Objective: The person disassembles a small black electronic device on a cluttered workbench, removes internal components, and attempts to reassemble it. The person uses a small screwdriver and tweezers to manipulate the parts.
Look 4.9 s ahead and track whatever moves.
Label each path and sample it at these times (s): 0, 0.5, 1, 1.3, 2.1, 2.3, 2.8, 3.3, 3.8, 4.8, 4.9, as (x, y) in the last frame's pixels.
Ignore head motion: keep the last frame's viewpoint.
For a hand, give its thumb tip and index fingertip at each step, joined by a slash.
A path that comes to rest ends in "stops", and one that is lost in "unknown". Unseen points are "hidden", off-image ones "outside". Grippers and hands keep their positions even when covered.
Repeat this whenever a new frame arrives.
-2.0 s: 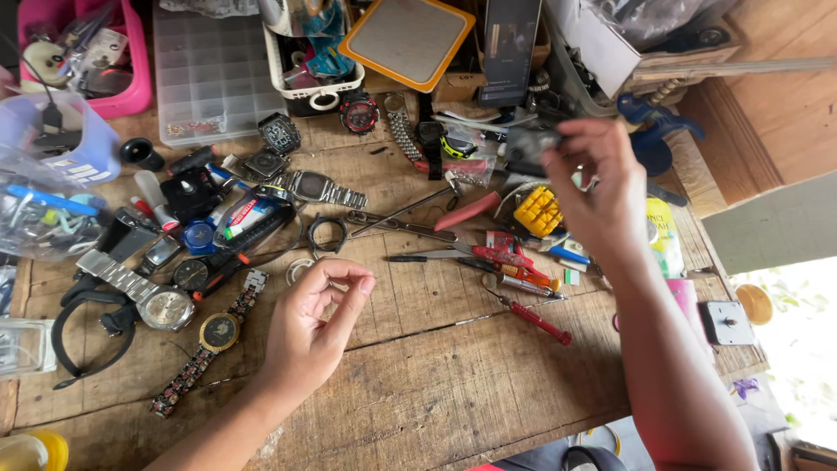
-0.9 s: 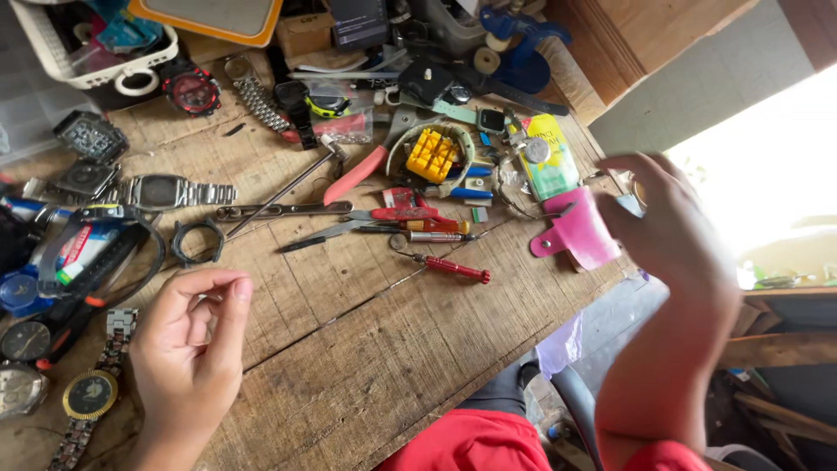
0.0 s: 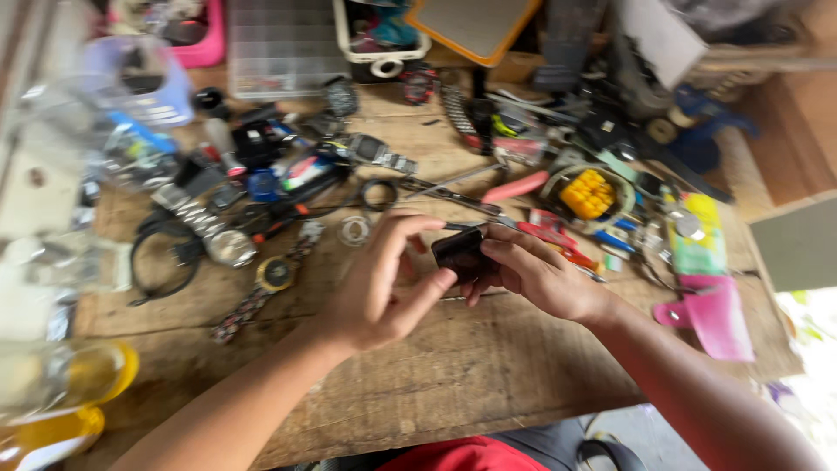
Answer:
black square clock movement housing: (464, 254) (418, 239) (425, 236) (433, 238) (429, 254) (428, 260) (411, 252) (414, 261) (422, 263) (426, 255) (427, 257)
small red-handled knife: (541, 233) (541, 233) (541, 233) (541, 233) (533, 233) (530, 231) (455, 258) (441, 272) (447, 272) (444, 265) (444, 266)
left hand: (449, 272)/(441, 225) (431, 265)/(427, 203) (425, 246)/(426, 220) (426, 243)/(433, 226) (453, 279)/(448, 229) (459, 299)/(446, 237) (451, 269)/(408, 226) (440, 273)/(410, 248) (444, 274)/(419, 241) (438, 267)/(426, 231) (436, 267)/(429, 233)
right hand: (484, 247)/(453, 252) (442, 252)/(433, 220) (449, 257)/(445, 230) (452, 257)/(456, 231) (536, 232)/(543, 212) (531, 238)/(535, 215) (473, 261)/(457, 241) (459, 280)/(449, 261) (461, 275)/(450, 269) (465, 259)/(466, 273) (469, 259)/(463, 270)

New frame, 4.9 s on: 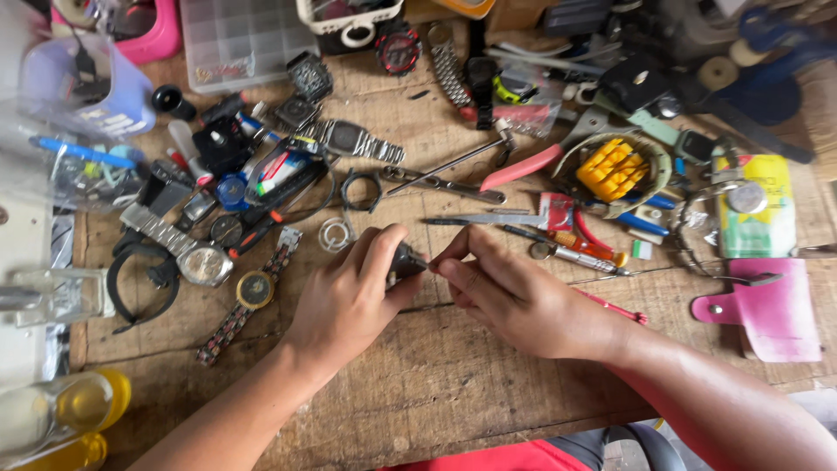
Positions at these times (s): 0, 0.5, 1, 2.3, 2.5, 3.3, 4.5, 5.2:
black square clock movement housing: (405, 263) (369, 259) (405, 249) (370, 266) (367, 262) (383, 257) (408, 261) (421, 273)
small red-handled knife: (430, 267) (456, 244) (479, 237) (410, 273) (405, 272) (402, 276) (423, 274) (435, 284)
left hand: (419, 271)/(404, 236) (407, 282)/(381, 212) (401, 270)/(407, 211) (339, 237)/(403, 256) (342, 243)/(398, 262) (364, 255)/(405, 256) (412, 267)/(410, 268) (426, 279)/(427, 273)
right hand: (449, 268)/(446, 278) (436, 278)/(432, 248) (435, 280)/(429, 222) (425, 287)/(418, 261) (425, 286)/(416, 261) (423, 290)/(424, 280) (439, 289)/(439, 280) (443, 293)/(453, 279)

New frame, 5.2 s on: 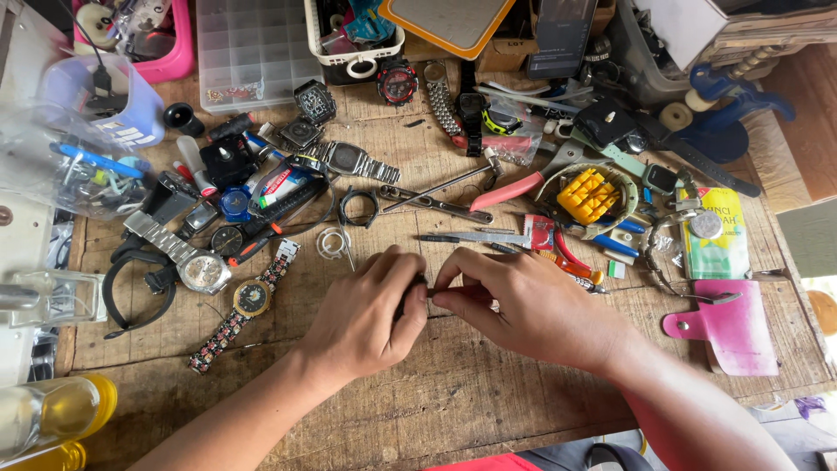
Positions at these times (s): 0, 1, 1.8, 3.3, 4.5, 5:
black square clock movement housing: (416, 285) (410, 285) (397, 281) (396, 252) stops
small red-handled knife: (432, 293) (429, 292) (427, 288) (451, 255) (457, 249) (442, 251)
left hand: (421, 290)/(421, 286) (420, 291)/(422, 280) (405, 289)/(413, 267) (400, 292)/(395, 216) (395, 263)/(392, 214) (404, 280)/(390, 215)
right hand: (438, 303)/(446, 291) (435, 297)/(437, 293) (434, 296)/(425, 284) (443, 271)/(436, 237) (417, 269)/(424, 244) (422, 269)/(421, 247)

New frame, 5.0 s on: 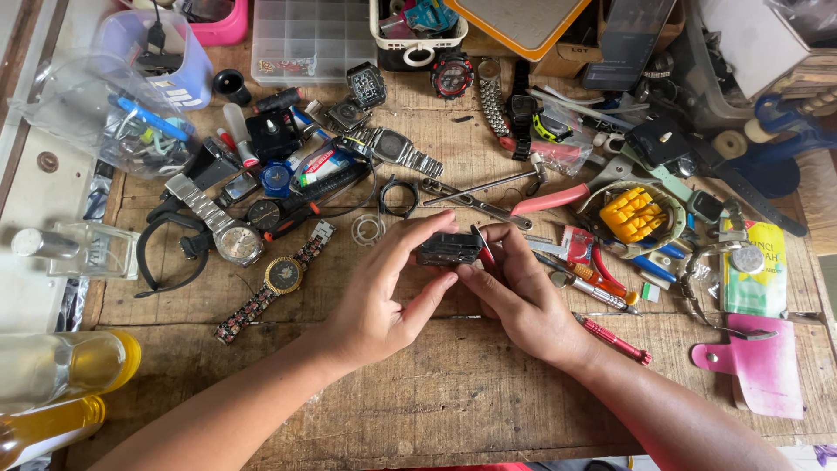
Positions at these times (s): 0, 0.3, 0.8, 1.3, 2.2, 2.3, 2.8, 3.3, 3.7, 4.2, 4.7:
black square clock movement housing: (449, 249) (448, 247) (453, 253) (447, 261) (451, 278) (452, 280) (457, 283) (457, 281) (454, 270) (450, 269) (445, 262)
small red-handled knife: (487, 253) (486, 252) (488, 264) (480, 274) (465, 260) (466, 263) hidden hidden hidden (487, 270) (488, 272)
smoky translucent plastic cover: (449, 245) (448, 245) (453, 252) (444, 265) (447, 280) (449, 282) (454, 284) (455, 282) (452, 271) (444, 272) (437, 264)
left hand: (452, 278)/(452, 212) (448, 285)/(452, 206) (453, 286)/(447, 202) (444, 291)/(436, 194) (443, 305)/(459, 245) (445, 306)/(461, 248) (455, 305)/(466, 246) (458, 308)/(471, 235) (458, 301)/(465, 230) (458, 306)/(455, 220) (454, 300)/(452, 232)
right hand: (464, 268)/(465, 246) (467, 270)/(468, 248) (463, 277)/(467, 253) (455, 289)/(453, 265) (480, 265)/(466, 258) (482, 262)/(468, 260) (477, 276)/(469, 270) (477, 271)/(470, 266) (496, 264)/(490, 263) (474, 276)/(464, 238) (472, 286)/(458, 231)

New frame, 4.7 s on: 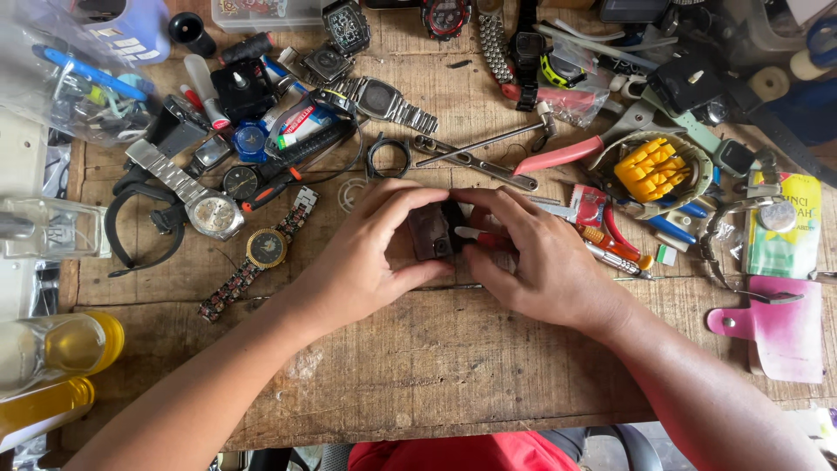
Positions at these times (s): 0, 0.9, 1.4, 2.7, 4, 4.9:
black square clock movement housing: (439, 229) (445, 235) (451, 239) (458, 226) (443, 241) (432, 250)
small red-handled knife: (487, 238) (489, 235) (491, 237) (505, 234) (521, 205) (540, 199)
smoky translucent plastic cover: (430, 232) (408, 189) (413, 200) hidden (384, 203) (384, 203)
small copper coil assembly with gear: hidden (435, 220) (444, 223) (463, 206) (452, 226) (451, 249)
left hand: (449, 270)/(445, 195) (400, 211)/(418, 158) (390, 195)/(422, 158) (434, 249)/(455, 192) (434, 260)/(463, 208) (439, 252)/(466, 221)
right hand: (469, 254)/(454, 194) (455, 270)/(464, 205) (463, 277)/(473, 206) (449, 267)/(499, 214) (510, 209)/(511, 180) (455, 266)/(445, 234)

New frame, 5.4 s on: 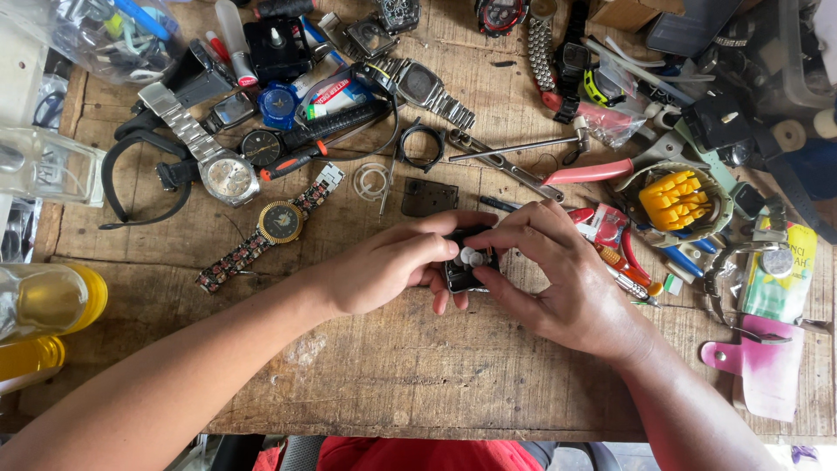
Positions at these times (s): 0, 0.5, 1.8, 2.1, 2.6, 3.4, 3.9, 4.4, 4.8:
black square clock movement housing: (468, 259) (467, 260) (470, 258) (469, 257) (470, 247) (452, 216) (452, 221) (453, 222) hidden
small copper coil assembly with gear: (479, 258) (478, 258) (482, 257) (482, 255) (487, 249) (503, 215) (507, 223) (503, 229) (505, 239)
left hand: (458, 246)/(499, 227) (461, 248)/(502, 230) (463, 273)/(499, 225) (465, 277)/(499, 224) (473, 277)/(502, 215) (446, 245)/(476, 174) (419, 241)/(497, 197) (425, 240)/(495, 193) (426, 234)/(492, 186)
right hand: (480, 271)/(478, 244) (478, 273)/(476, 245) (484, 268)/(475, 243) (487, 267)/(477, 241) (491, 261)/(484, 231) (514, 231)/(512, 207) (503, 236)/(509, 221) (513, 237)/(507, 223) (529, 222)/(526, 216)

